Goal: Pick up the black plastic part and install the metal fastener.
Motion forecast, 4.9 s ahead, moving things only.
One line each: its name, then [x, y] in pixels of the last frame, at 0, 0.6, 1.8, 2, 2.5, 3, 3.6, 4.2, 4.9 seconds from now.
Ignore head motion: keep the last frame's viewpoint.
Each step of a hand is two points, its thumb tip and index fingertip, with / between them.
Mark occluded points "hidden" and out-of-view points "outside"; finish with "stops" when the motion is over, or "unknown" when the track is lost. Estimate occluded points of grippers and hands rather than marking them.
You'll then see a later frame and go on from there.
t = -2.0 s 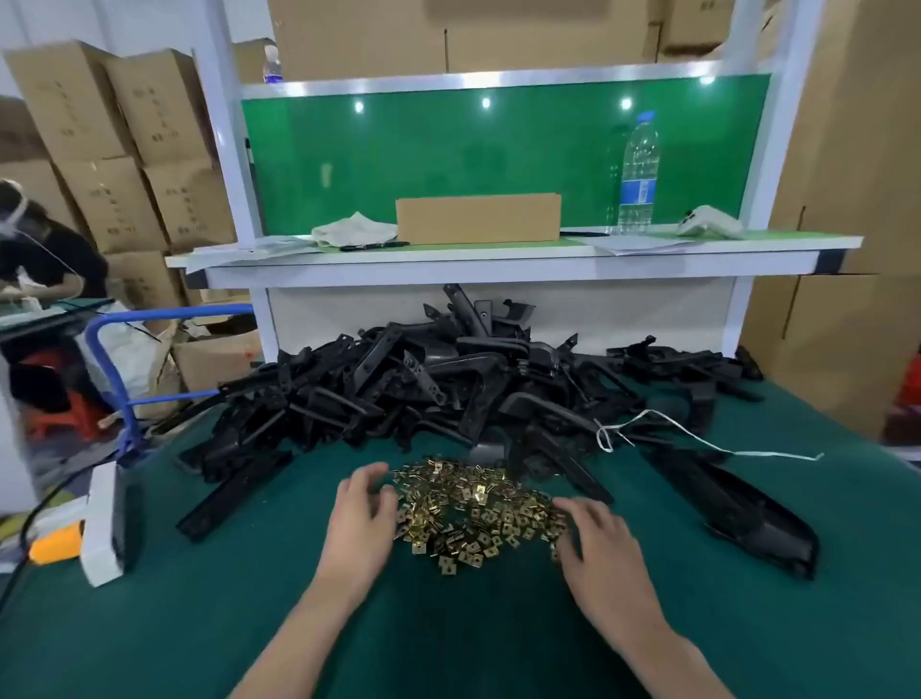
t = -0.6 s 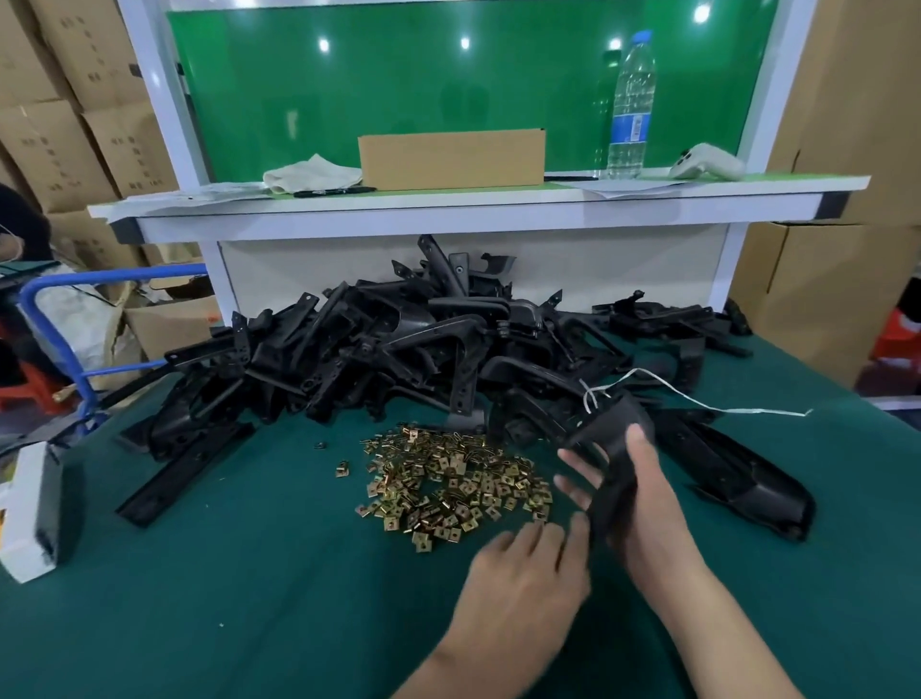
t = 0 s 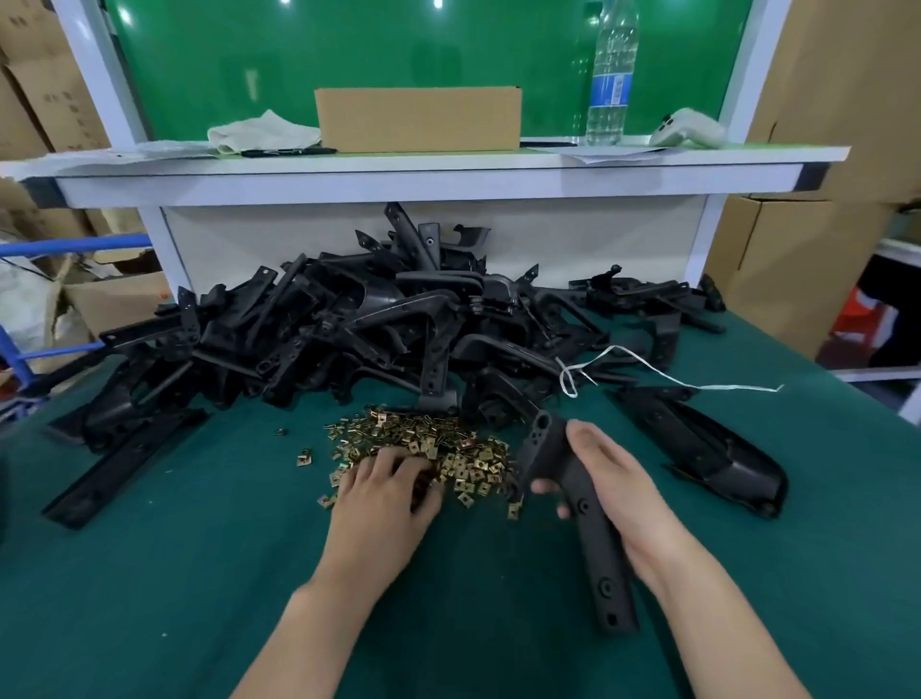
black angled plastic bracket: [578, 504] [477, 470] [526, 448] [523, 451] [524, 452] [523, 452] [514, 458] [512, 459] [524, 458]
left hand: [442, 481]/[428, 455] [450, 459]/[460, 477] [365, 436]/[337, 427] [413, 451]/[388, 428] [431, 467]/[412, 434] [404, 438]/[400, 430] [404, 439]/[407, 431] [407, 430]/[418, 426] [455, 445]/[459, 429]
right hand: [569, 425]/[539, 436] [484, 504]/[479, 436] [521, 454]/[539, 432] [516, 457]/[536, 433] [515, 458]/[535, 433] [516, 460]/[533, 432] [515, 469]/[528, 433] stops

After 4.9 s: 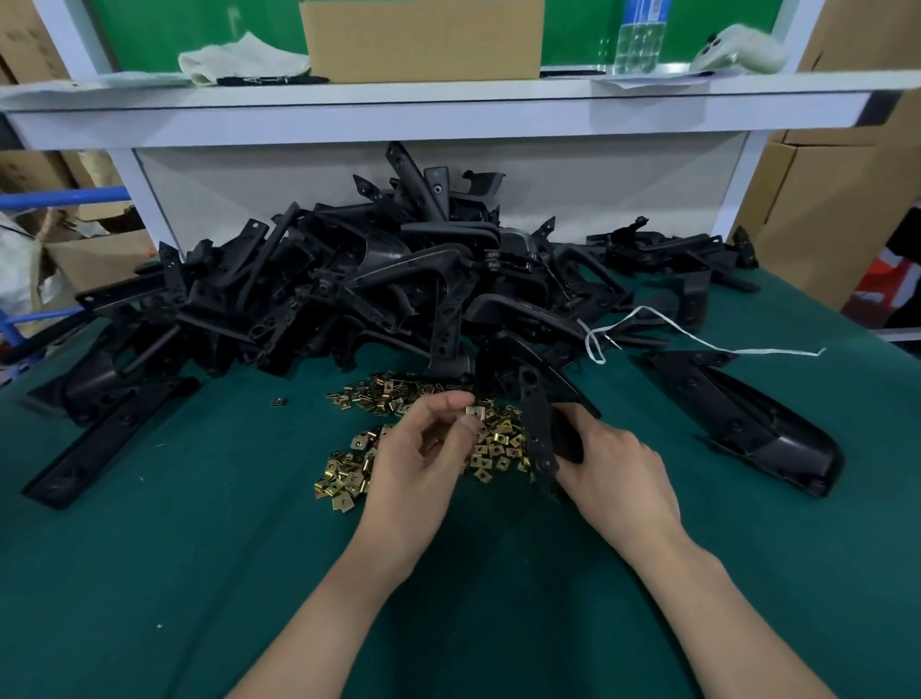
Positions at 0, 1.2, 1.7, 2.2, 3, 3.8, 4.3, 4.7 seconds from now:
black angled plastic bracket: [547, 431] [528, 446] [526, 447] [526, 450] [510, 434] [501, 436] stops
brass clip nut: [473, 414] [487, 422] [488, 425] [492, 426] [480, 422] [473, 431] stops
left hand: [474, 419]/[478, 402] [478, 415]/[492, 431] [475, 416]/[495, 431] [480, 418]/[503, 440] [522, 431]/[519, 437] [501, 433]/[498, 451] stops
right hand: [536, 440]/[547, 407] [524, 463]/[532, 422] [523, 464]/[529, 420] [524, 463]/[526, 418] [530, 456]/[531, 410] [511, 456]/[516, 409] stops

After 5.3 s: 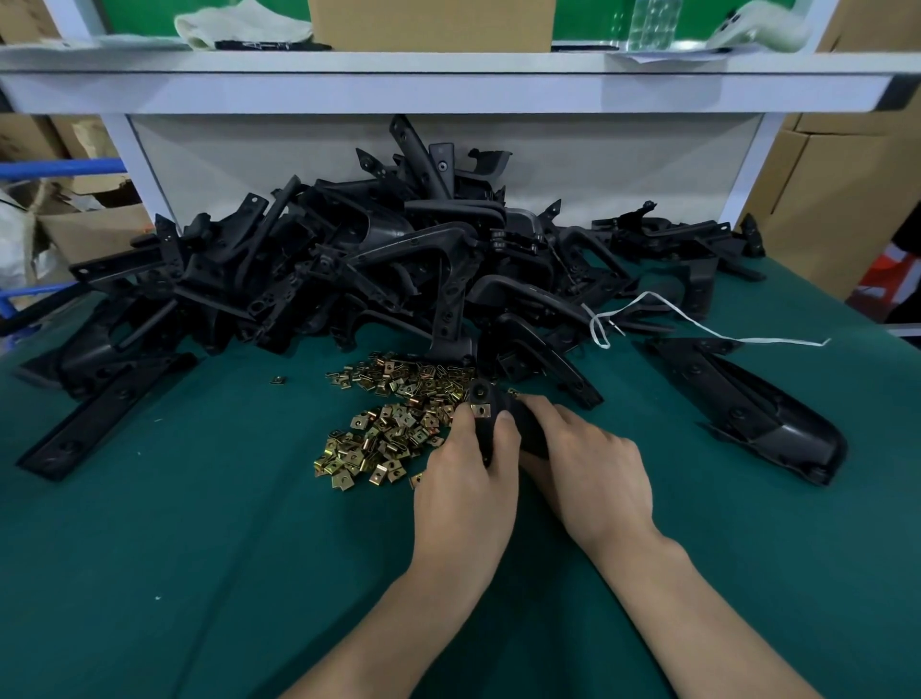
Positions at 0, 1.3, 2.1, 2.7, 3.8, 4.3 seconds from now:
black angled plastic bracket: [505, 415] [509, 417] [552, 405] [557, 402] stops
brass clip nut: [481, 411] [484, 409] [538, 376] [543, 371] [550, 367] [551, 367]
left hand: [507, 415]/[505, 431] [505, 407]/[496, 456] [436, 419]/[418, 396] [416, 410]/[410, 397] [467, 399]/[472, 373] [471, 401]/[479, 376]
right hand: [512, 438]/[517, 390] [510, 439]/[518, 400] [540, 412]/[560, 386] [547, 410]/[563, 387] stops

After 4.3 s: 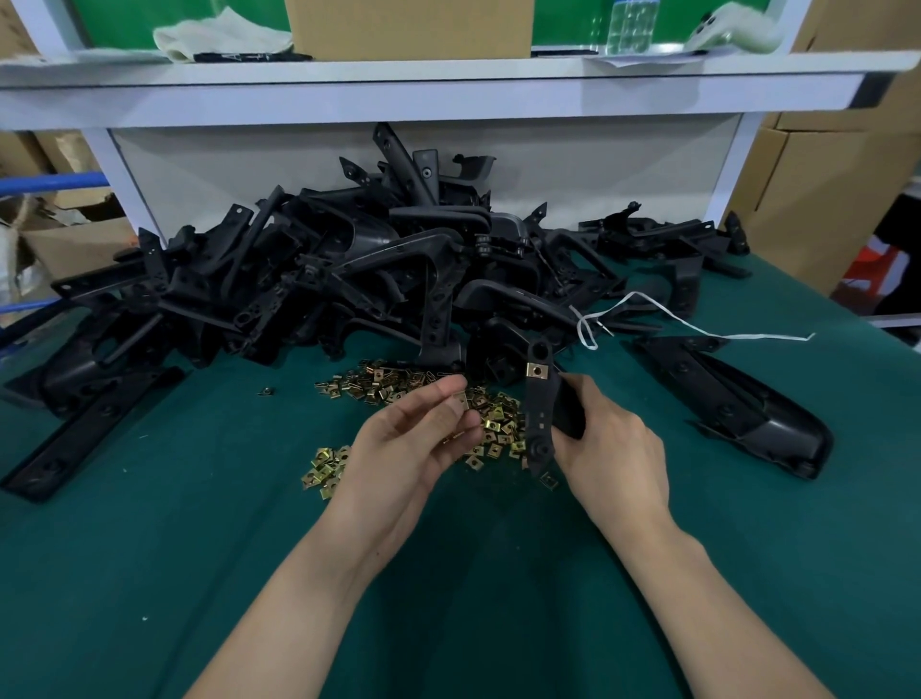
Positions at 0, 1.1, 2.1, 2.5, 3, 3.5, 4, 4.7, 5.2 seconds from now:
black angled plastic bracket: [551, 405] [551, 405] [550, 405] [550, 405] [545, 408] [541, 410] [531, 409] [517, 414] [516, 414]
brass clip nut: [538, 370] [538, 370] [539, 369] [537, 369] [529, 374] [523, 377] [512, 381] [495, 396] [494, 398]
brass clip nut: [462, 402] [473, 399] [486, 401] [477, 398] [510, 421] [506, 426] [497, 423] [483, 441] [484, 443]
left hand: [458, 408]/[466, 382] [471, 404]/[479, 383] [474, 398]/[492, 416] [467, 395]/[488, 413] [507, 431]/[518, 406] [505, 432]/[515, 408] [499, 423]/[526, 417] [520, 433]/[514, 440] [517, 434]/[511, 452]
right hand: [538, 413]/[553, 386] [539, 417]/[552, 388] [540, 417]/[552, 387] [539, 417]/[550, 386] [535, 423]/[548, 387] [534, 425]/[542, 386] [525, 418]/[545, 382] [522, 427]/[541, 382] [523, 431]/[539, 387]

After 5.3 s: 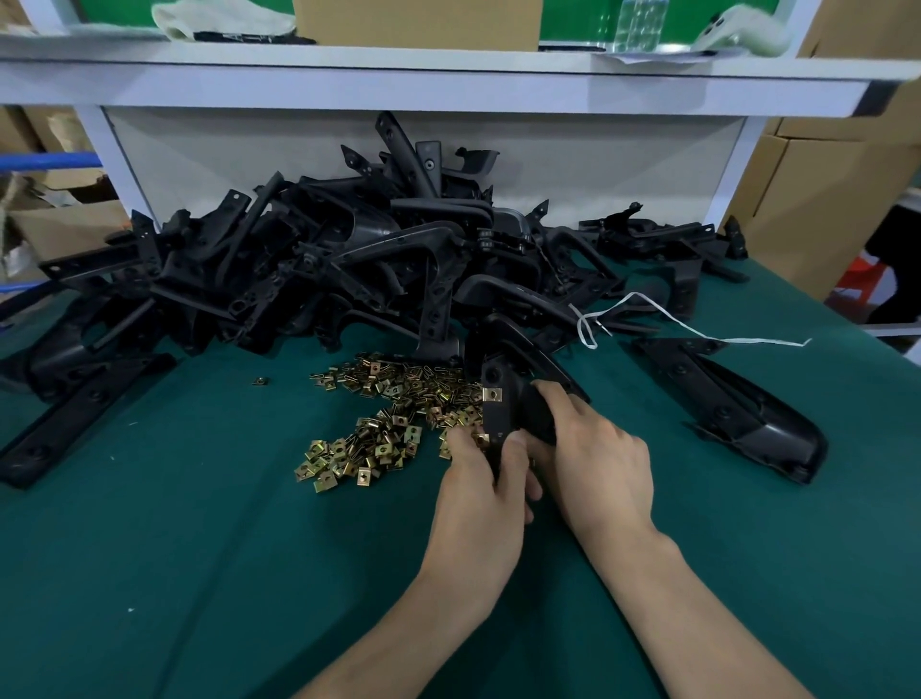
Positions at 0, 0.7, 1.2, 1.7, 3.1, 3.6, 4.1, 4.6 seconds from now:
black angled plastic bracket: [514, 411] [512, 412] [512, 411] [513, 411] [515, 413] [517, 413] [538, 398] [524, 405]
brass clip nut: [492, 393] [491, 394] [489, 394] [490, 392] [492, 394] [495, 394] [523, 366] [503, 383]
brass clip nut: [482, 438] [483, 441] [484, 439] [487, 438] [495, 439] [499, 439] [522, 413] [503, 429]
left hand: [515, 431]/[509, 449] [515, 433]/[507, 454] [518, 432]/[512, 444] [517, 433]/[508, 460] [519, 433]/[513, 469] [525, 434]/[528, 457] [489, 418]/[523, 423] [536, 440]/[496, 462]
right hand: [520, 430]/[539, 389] [521, 432]/[537, 388] [527, 430]/[536, 384] [515, 425]/[534, 381] [514, 426]/[532, 384] [520, 431]/[528, 389] [529, 412]/[548, 381] [527, 421]/[541, 381]

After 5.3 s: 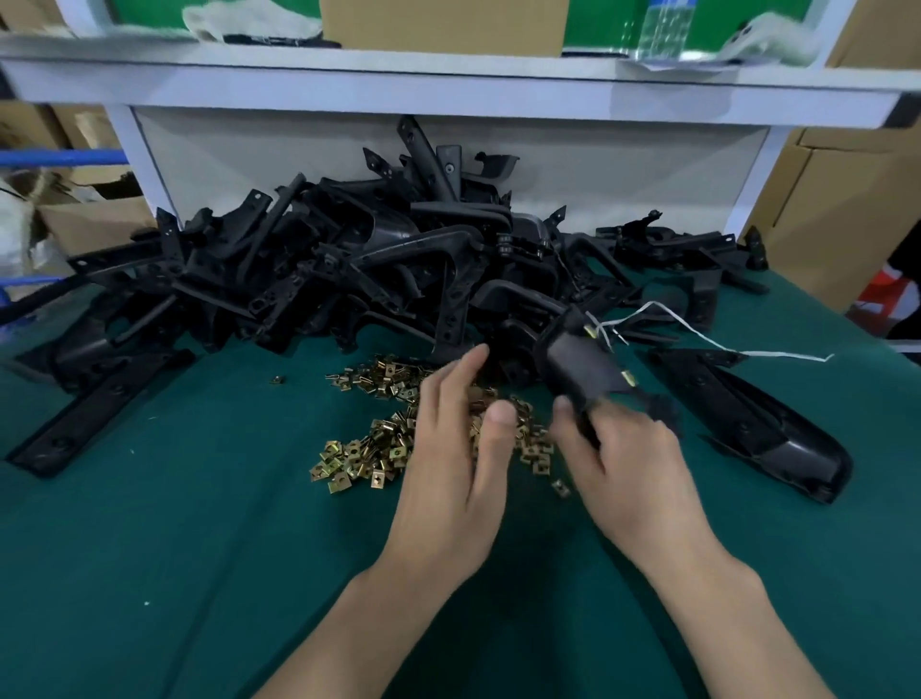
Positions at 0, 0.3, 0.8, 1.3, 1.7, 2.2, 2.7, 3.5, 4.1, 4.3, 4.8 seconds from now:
black angled plastic bracket: [593, 375] [526, 480] [525, 486] [525, 502] [532, 508] [524, 504] [527, 498] [528, 497] [531, 373] [526, 371] [529, 410]
brass clip nut: [590, 331] [498, 399] [476, 414] [476, 420] [479, 427] [478, 426] [478, 424] [477, 423] [470, 412] [468, 409] [480, 387]
brass clip nut: [629, 379] [543, 411] [521, 413] [522, 422] [525, 429] [521, 430] [519, 425] [520, 424] [509, 431] [505, 434] [487, 432]
left hand: [503, 401]/[494, 348] [463, 383]/[495, 379] [464, 403]/[471, 407] [442, 393]/[485, 412] [447, 399]/[491, 420] [461, 455]/[481, 418] [460, 455]/[484, 408] [461, 452]/[483, 410] [500, 419]/[489, 412] [459, 377]/[494, 417] [473, 395]/[486, 420]
right hand: [557, 407]/[570, 442] [490, 450]/[459, 497] [546, 386]/[485, 453] [550, 386]/[517, 416] [546, 394]/[519, 425] [530, 423]/[511, 413] [523, 441]/[513, 405] [519, 441]/[516, 405] [517, 433]/[507, 430] [526, 417]/[501, 453] [495, 435]/[478, 451]

